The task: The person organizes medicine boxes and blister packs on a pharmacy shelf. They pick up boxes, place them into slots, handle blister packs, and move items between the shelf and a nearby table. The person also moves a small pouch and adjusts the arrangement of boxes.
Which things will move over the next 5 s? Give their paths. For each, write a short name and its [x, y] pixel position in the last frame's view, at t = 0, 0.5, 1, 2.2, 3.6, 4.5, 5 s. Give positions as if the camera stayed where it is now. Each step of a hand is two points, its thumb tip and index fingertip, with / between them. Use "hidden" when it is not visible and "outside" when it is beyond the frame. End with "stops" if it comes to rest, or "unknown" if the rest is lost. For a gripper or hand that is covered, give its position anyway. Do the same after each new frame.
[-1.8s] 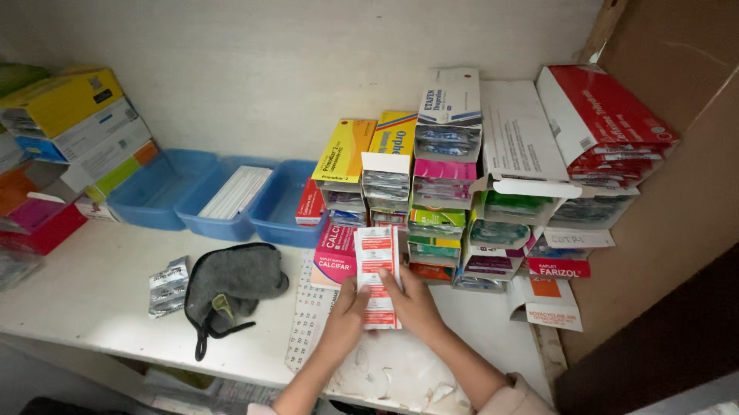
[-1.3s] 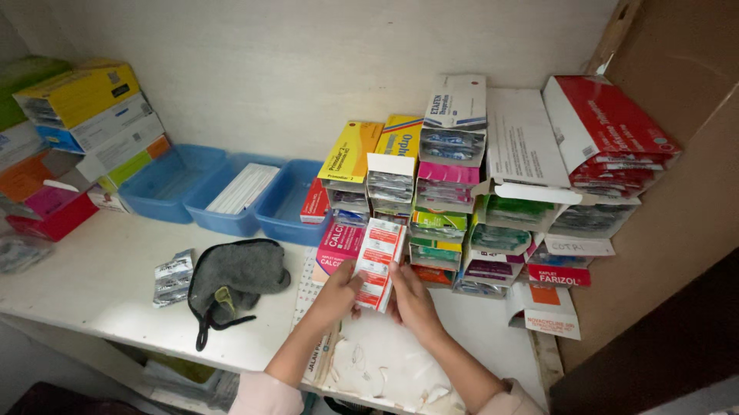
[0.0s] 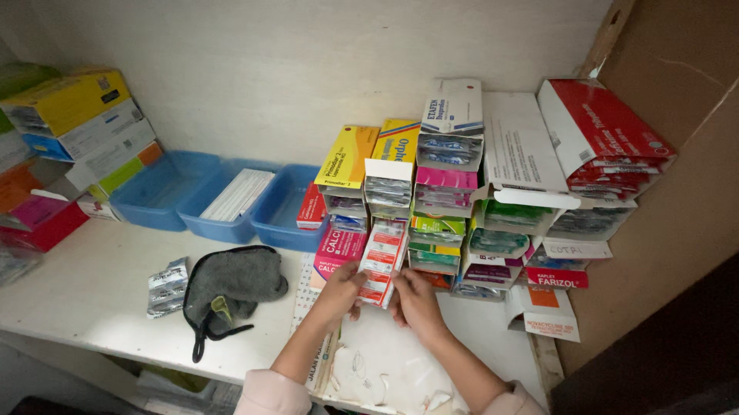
red and white medicine strips: [382, 262] [336, 242] [317, 234] [257, 237] [245, 197] hidden hidden
left hand: [369, 272]/[373, 269] [324, 246]/[329, 241] [307, 234]/[308, 222] [244, 239]/[243, 218] [235, 212]/[239, 203] [302, 209]/[303, 190] [332, 227]/[333, 217]
right hand: [395, 273]/[391, 289] [349, 249]/[345, 262] [330, 238]/[324, 251] [269, 253]/[267, 256] [262, 215]/[260, 211] [302, 286]/[305, 280] [333, 306]/[333, 302]

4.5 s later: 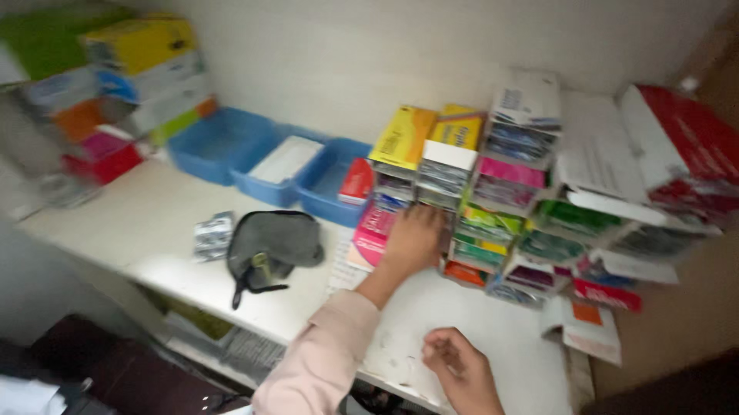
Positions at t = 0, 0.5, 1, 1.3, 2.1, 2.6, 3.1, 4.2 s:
left hand: [438, 241]/[442, 214] [497, 284]/[498, 267] [570, 382]/[564, 360] outside outside outside outside unknown
right hand: [426, 353]/[429, 343] [474, 396]/[471, 386] outside outside outside outside outside unknown

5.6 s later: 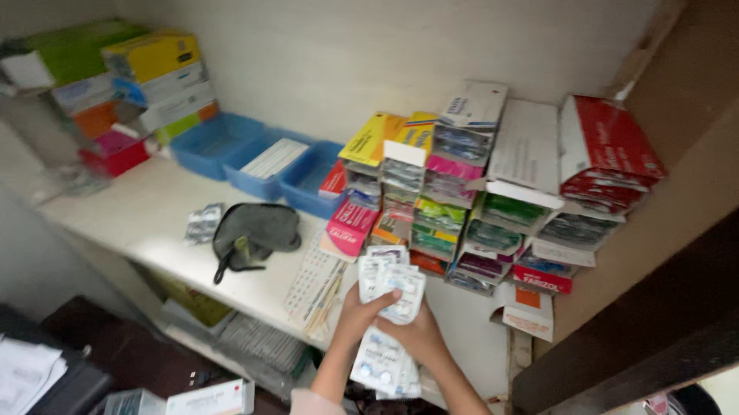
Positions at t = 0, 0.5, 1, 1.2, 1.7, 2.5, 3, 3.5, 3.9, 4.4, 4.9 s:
bundle of silver blister strips: [390, 323] [372, 351] [253, 392] [200, 359] [236, 357] [292, 364] [268, 369] [280, 380] [258, 363] [110, 335] [61, 310]
pink Calcifar box: [350, 226] [350, 226] [350, 226] [350, 226] [310, 237] [244, 235] stops
left hand: [399, 290]/[393, 269] [384, 314]/[383, 295] [286, 337]/[302, 315] [244, 317]/[270, 294] [232, 249]/[198, 199] [169, 246]/[185, 231] [45, 205]/[19, 181] [21, 209]/outside [54, 253]/[34, 235] [125, 283]/[216, 291] [116, 269]/[163, 278]
right hand: [369, 316]/[383, 277] [356, 338]/[385, 292] [250, 360]/[288, 325] [198, 330]/[242, 297] [232, 328]/[270, 304] [273, 348]/[344, 306] [274, 338]/[344, 297] [248, 372]/[346, 346] [251, 385]/[326, 307] [135, 333]/[219, 279] [124, 297]/[211, 260]

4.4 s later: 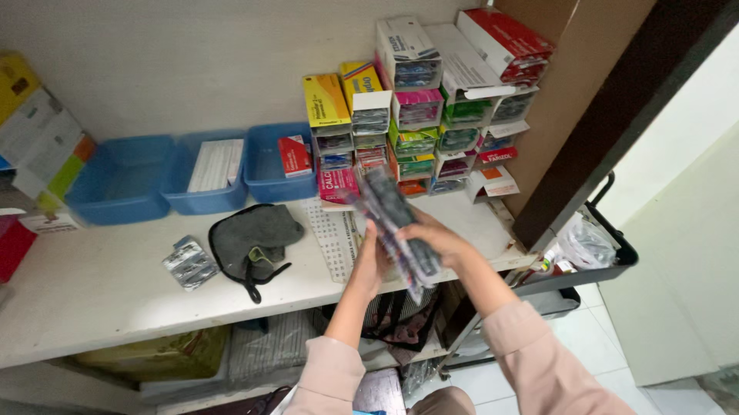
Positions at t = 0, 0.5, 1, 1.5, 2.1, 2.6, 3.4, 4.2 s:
bundle of silver blister strips: [395, 231] [341, 245] [359, 242] [392, 228] [441, 224] stops
purple and white medicine strips: hidden [299, 218] [310, 214] [326, 225] [335, 219] [339, 237] [366, 245] [396, 259]
left hand: [369, 205]/[396, 198] [339, 210]/[359, 208] [336, 210]/[343, 202] [335, 195]/[355, 204] [361, 221]/[361, 218] [345, 211]/[337, 206] [363, 222]/[355, 208] [332, 188]/[335, 178]
right hand: [393, 232]/[382, 197] [339, 236]/[364, 191] [359, 229]/[353, 217] [386, 217]/[381, 197] [365, 213]/[372, 199] [359, 228]/[363, 219] [358, 216]/[361, 212] [376, 234]/[377, 213]

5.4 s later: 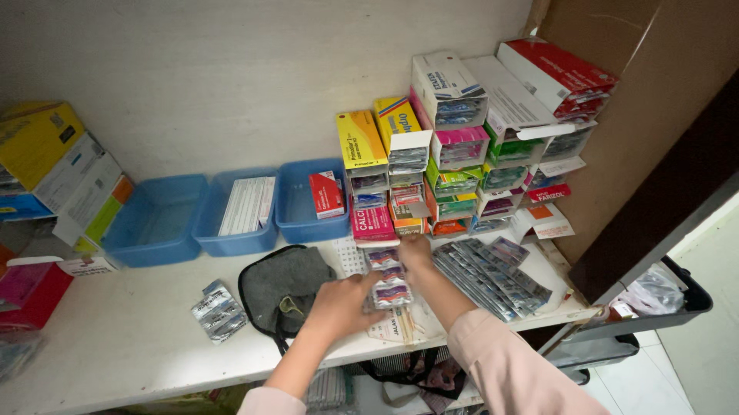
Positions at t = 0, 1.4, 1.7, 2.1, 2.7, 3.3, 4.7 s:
small stack of silver blister strips: hidden hidden hidden hidden [454, 294] [425, 312] [342, 250]
left hand: [381, 315]/[381, 278] [383, 239]/[374, 230] [446, 281]/[436, 260] [488, 263]/[476, 262] [449, 275]/[426, 251] [410, 293]/[425, 289] [352, 242]/[367, 220]
right hand: [386, 228]/[387, 228] [408, 239]/[403, 220] [484, 291]/[504, 271] [499, 302]/[504, 270] [497, 296]/[504, 268] [431, 298]/[440, 295] [380, 256]/[378, 244]

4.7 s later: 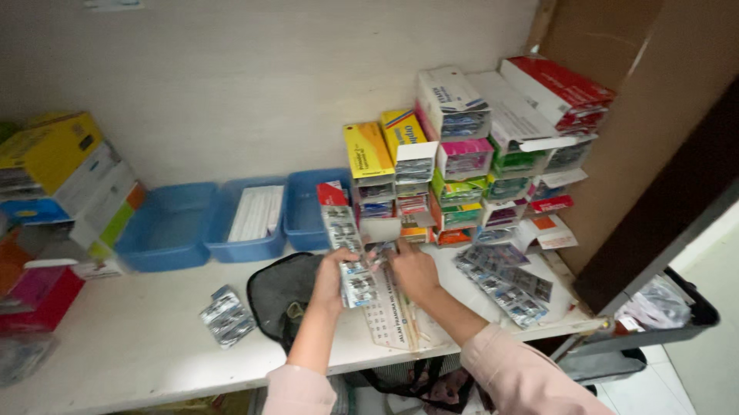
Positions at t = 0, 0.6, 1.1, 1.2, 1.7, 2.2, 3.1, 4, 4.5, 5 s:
small stack of silver blister strips: [348, 256] [346, 286] [342, 307] [340, 305] [348, 258] [348, 277] [350, 264] [348, 295] [332, 307] [349, 251]
silver blister strip: hidden hidden [386, 289] [413, 296] [399, 286] [382, 262] [384, 256] hidden hidden hidden
silver blister strip: hidden hidden hidden hidden hidden hidden hidden hidden [389, 297] [399, 273]
left hand: [358, 248]/[372, 227] [350, 270]/[357, 261] [348, 285]/[356, 274] [349, 286]/[359, 267] [355, 238]/[364, 224] [357, 254]/[370, 255] [360, 248]/[361, 229] [347, 274]/[355, 270] [337, 285]/[351, 282] [357, 233]/[370, 224]
right hand: [385, 263]/[382, 252] [374, 270]/[366, 274] [384, 294]/[386, 282] [412, 293]/[414, 280] [400, 278]/[398, 276] [383, 239]/[381, 239] [376, 264]/[382, 260] [366, 272]/[376, 280] [392, 297]/[389, 285] [399, 263]/[396, 260]

